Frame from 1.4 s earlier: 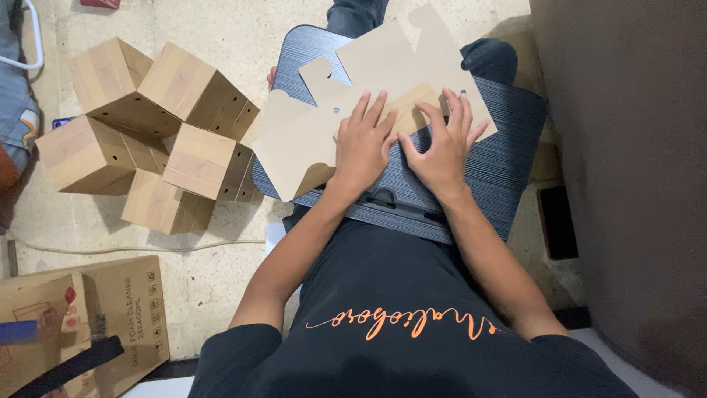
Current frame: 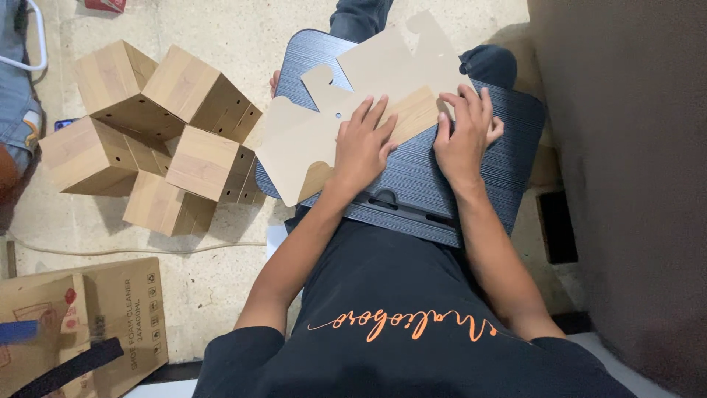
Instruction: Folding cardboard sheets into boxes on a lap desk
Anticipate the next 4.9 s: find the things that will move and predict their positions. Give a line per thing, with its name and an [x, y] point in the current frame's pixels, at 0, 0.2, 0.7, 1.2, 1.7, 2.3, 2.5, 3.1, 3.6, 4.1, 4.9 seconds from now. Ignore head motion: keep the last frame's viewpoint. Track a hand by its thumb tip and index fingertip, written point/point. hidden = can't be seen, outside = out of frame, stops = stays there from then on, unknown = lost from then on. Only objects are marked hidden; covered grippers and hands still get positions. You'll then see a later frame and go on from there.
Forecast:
flat die-cut cardboard sheet: [372, 108] [372, 108] [372, 109] [372, 109] [372, 109] [363, 105] [362, 104] [359, 106] [351, 107] stops
left hand: [394, 146]/[396, 119] [395, 145]/[397, 118] [394, 145]/[396, 118] [400, 152]/[397, 119] [398, 148]/[401, 122] [389, 139]/[397, 113] [382, 144]/[395, 116] [393, 144]/[391, 125] [392, 146]/[388, 133] [397, 147]/[399, 120] [395, 145]/[399, 116]
right hand: [441, 117]/[442, 98] [442, 116]/[443, 98] [425, 124]/[438, 101] [418, 127]/[437, 101] [436, 121]/[437, 102] [452, 112]/[469, 94] [460, 112]/[483, 90] [451, 108]/[486, 78] [444, 109]/[489, 69] [432, 120]/[446, 92] [440, 140]/[438, 98]

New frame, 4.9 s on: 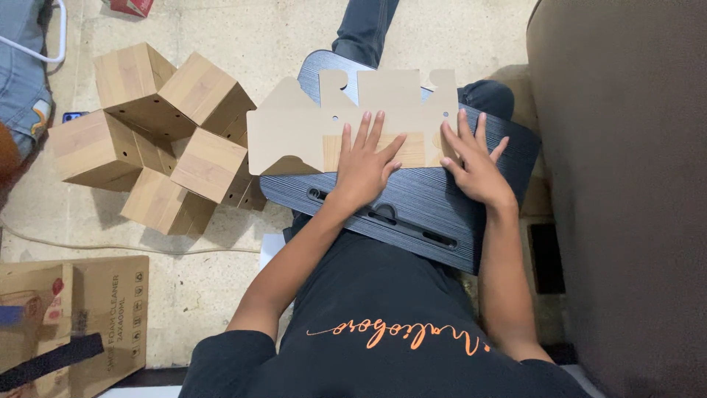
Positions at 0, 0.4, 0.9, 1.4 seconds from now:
left hand: [400, 164]/[405, 137] [397, 162]/[405, 136] [378, 170]/[403, 138] [387, 160]/[403, 135]
right hand: [442, 163]/[443, 124] [455, 168]/[442, 129] [460, 173]/[441, 131] [466, 167]/[438, 131]

